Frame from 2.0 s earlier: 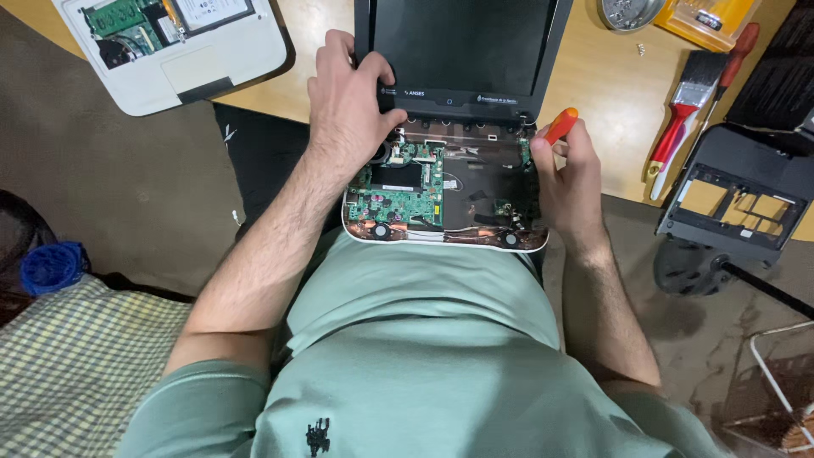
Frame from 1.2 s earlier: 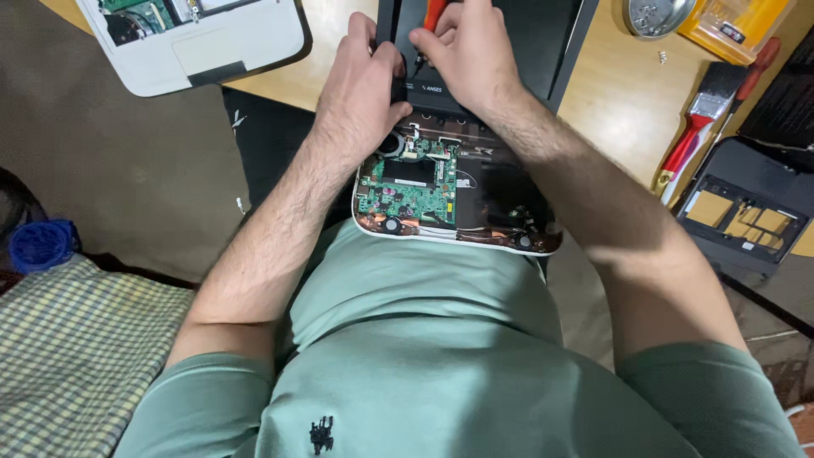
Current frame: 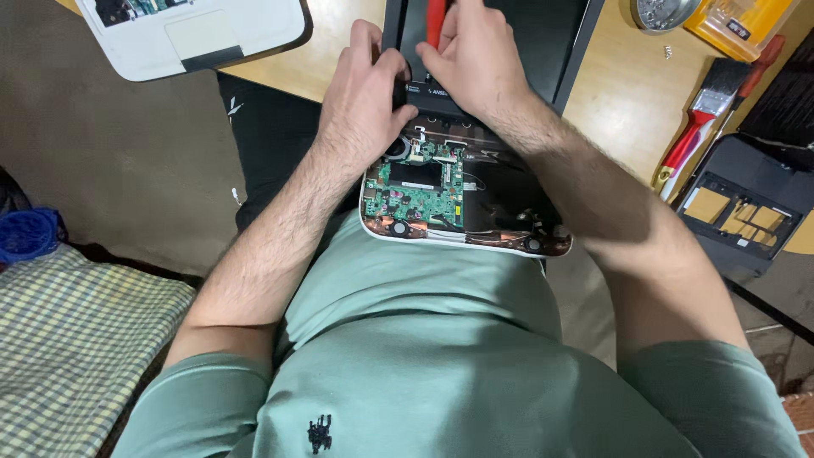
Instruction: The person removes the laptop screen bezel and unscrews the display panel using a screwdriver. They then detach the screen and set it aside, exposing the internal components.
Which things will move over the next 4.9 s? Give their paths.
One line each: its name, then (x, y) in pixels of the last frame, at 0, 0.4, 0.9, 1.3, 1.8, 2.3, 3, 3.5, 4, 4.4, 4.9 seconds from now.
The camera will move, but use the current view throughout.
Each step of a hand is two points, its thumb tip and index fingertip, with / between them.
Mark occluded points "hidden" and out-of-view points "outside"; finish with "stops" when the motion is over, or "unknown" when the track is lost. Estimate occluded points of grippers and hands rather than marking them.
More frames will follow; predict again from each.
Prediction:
orange-handled precision screwdriver: (435, 25) (443, 34) (456, 47) (477, 36) (491, 42) (510, 50) (589, 109) (624, 118) (622, 114) (612, 118) (641, 134)
dark grey screen bezel: (490, 38) (488, 42) (484, 44) (483, 44) (486, 45) (489, 47) (492, 40) (518, 45) (512, 45) (506, 36) (498, 144)
left hand: (413, 114)/(396, 79) (414, 115)/(401, 86) (412, 117)/(398, 89) (414, 117)/(398, 93) (417, 124)/(398, 96) (415, 123)/(398, 93) (404, 96)/(377, 13) (408, 74)/(413, 60) (410, 81)/(406, 81) (404, 69)/(401, 75) (414, 81)/(409, 74)
right hand: (422, 49)/(445, 36) (423, 57)/(449, 10) (442, 72)/(464, 18) (466, 58)/(485, 33) (484, 63)/(492, 16) (494, 75)/(517, 22) (555, 112)/(573, 93) (585, 117)/(609, 92) (595, 106)/(610, 82) (587, 111)/(592, 98) (591, 121)/(609, 120)

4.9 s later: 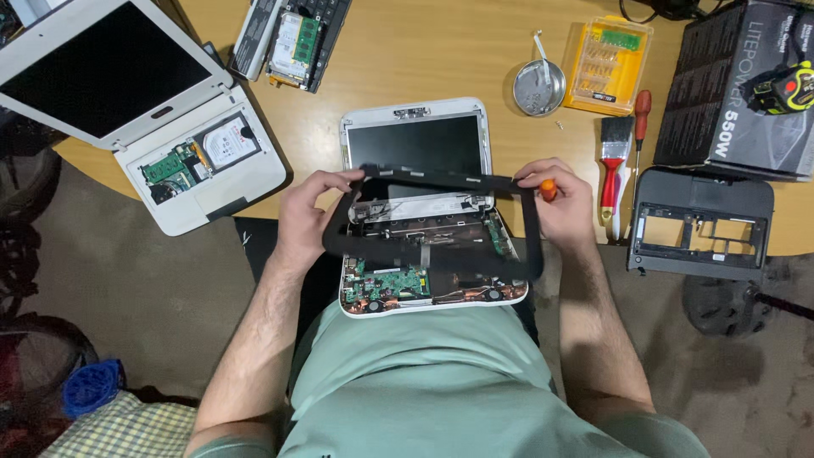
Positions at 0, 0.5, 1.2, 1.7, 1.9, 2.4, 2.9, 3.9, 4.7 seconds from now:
orange-handled precision screwdriver: (548, 190) (551, 196) (585, 211) (594, 245) (614, 259) (639, 274) (707, 225) (735, 177) (518, 231)
dark grey screen bezel: (435, 223) (435, 221) (481, 125) (561, 138) (609, 144) (677, 175) (753, 132) (761, 103) (761, 91)
left hand: (357, 194)/(349, 191) (364, 196)/(351, 187) (399, 193)/(394, 188) (492, 217)/(481, 212) (541, 217)/(525, 212) (618, 221)/(596, 217) (618, 231)/(621, 187) (477, 233)/(484, 208) (349, 221)/(339, 213)
right hand: (508, 190)/(520, 186) (509, 196)/(522, 189) (567, 205)/(567, 204) (566, 234)/(571, 232) (582, 243)/(593, 241) (605, 256)/(626, 250) (684, 202)/(698, 205) (720, 155)/(710, 164) (507, 226)/(504, 222)

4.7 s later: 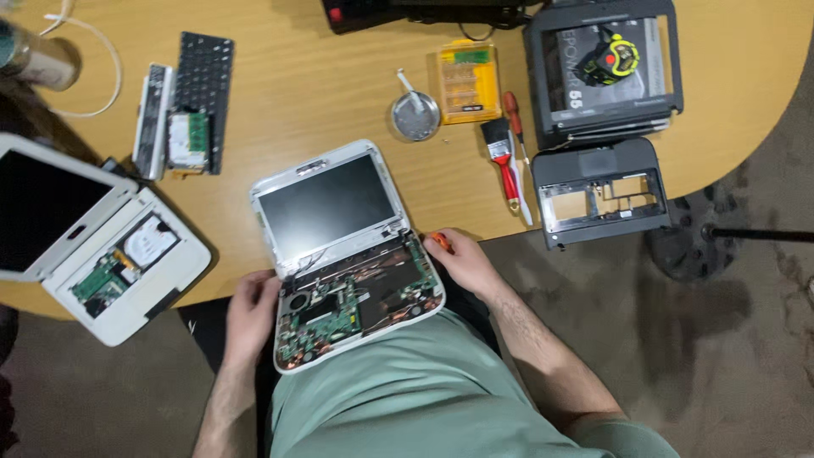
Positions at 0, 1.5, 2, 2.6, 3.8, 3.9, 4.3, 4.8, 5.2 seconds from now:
orange-handled precision screwdriver: (440, 242) (419, 222) (424, 223) (427, 222) (421, 241) (426, 244) (444, 239) (328, 235) (296, 242)
white laptop with exposed motherboard: (347, 257) (350, 253) (350, 252) (354, 250) (356, 262) (361, 265) (372, 263) (379, 262) (380, 259)
left hand: (279, 279)/(271, 274) (283, 277)/(290, 271) (285, 279)/(292, 267) (284, 275)/(289, 261) (290, 269)/(289, 252) (294, 270)/(293, 253) (306, 273)/(301, 259) (317, 269)/(304, 250) (319, 265)/(309, 251)
right hand: (427, 240)/(427, 237) (406, 223)/(406, 228) (412, 228)/(412, 226) (412, 227)/(410, 221) (406, 246)/(413, 251) (407, 247)/(416, 248) (425, 251)/(443, 242) (314, 250)/(323, 251) (296, 256)/(290, 233)

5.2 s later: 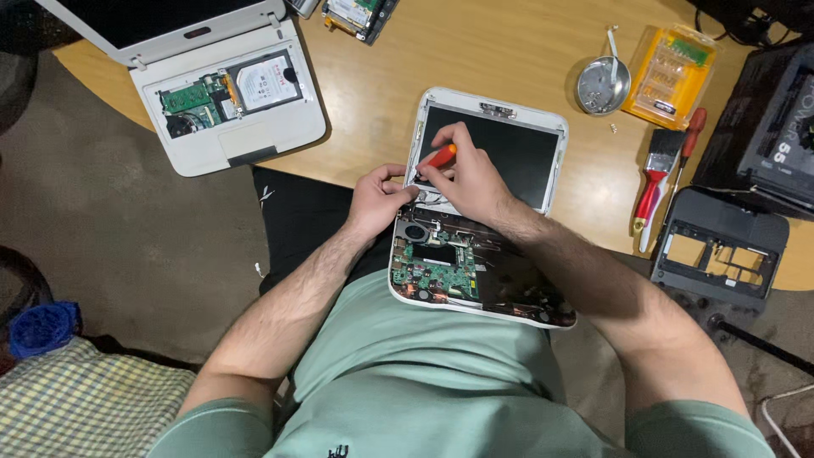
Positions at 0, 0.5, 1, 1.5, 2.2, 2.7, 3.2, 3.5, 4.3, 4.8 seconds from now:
orange-handled precision screwdriver: (438, 159) (428, 165) hidden hidden hidden hidden hidden hidden hidden (423, 170)
right hand: (429, 173)/(437, 147) (420, 177)/(424, 158) (410, 174)/(415, 169) (404, 186)/(412, 177) (396, 184)/(407, 166) (413, 182)/(405, 170) (400, 183)/(411, 170) (399, 183)/(407, 169) (422, 174)/(409, 163) (425, 171)/(416, 153)

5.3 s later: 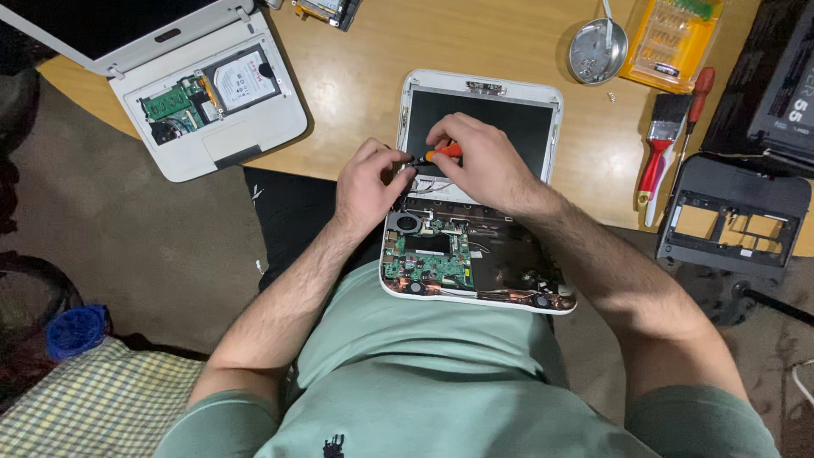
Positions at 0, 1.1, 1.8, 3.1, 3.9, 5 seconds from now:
orange-handled precision screwdriver: (440, 154) (470, 156) (603, 131) (620, 118) (620, 141) (620, 124)
left hand: (410, 171)/(408, 159) (441, 161)/(451, 166) (389, 152)/(396, 150) stops
right hand: (435, 157)/(432, 142) (458, 162)/(461, 154) (578, 135)/(580, 122) (616, 129)/(620, 112) (609, 131)/(614, 126) (611, 114)/(616, 110)

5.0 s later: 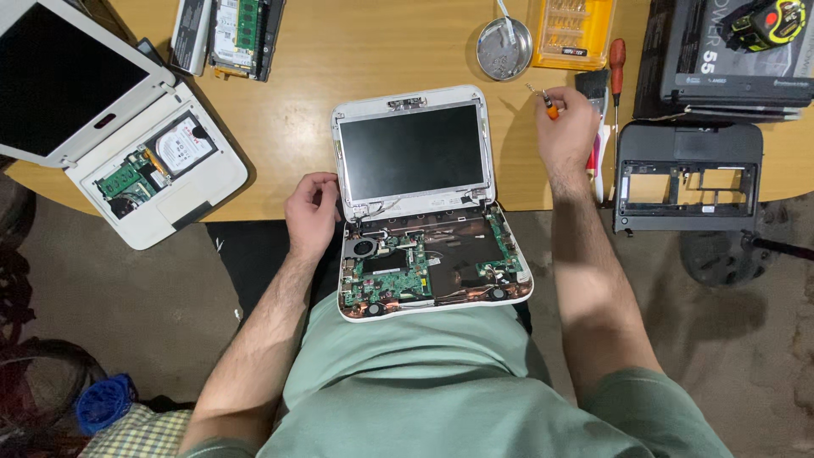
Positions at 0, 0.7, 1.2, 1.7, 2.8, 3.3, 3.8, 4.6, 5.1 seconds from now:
orange-handled precision screwdriver: (551, 109) (511, 170) (500, 162) (516, 106) (500, 102) hidden hidden hidden hidden
left hand: (328, 184)/(334, 178) (343, 200)/(335, 164) (333, 210)/(325, 166) (339, 200)/(324, 166) stops
right hand: (540, 102)/(544, 97) (490, 170)/(498, 154) (507, 180)/(506, 159) (509, 104)/(523, 82) (486, 104)/(495, 91) (477, 103)/(480, 90) (475, 99)/(473, 86) (478, 98)/(480, 79) (481, 106)/(476, 82)

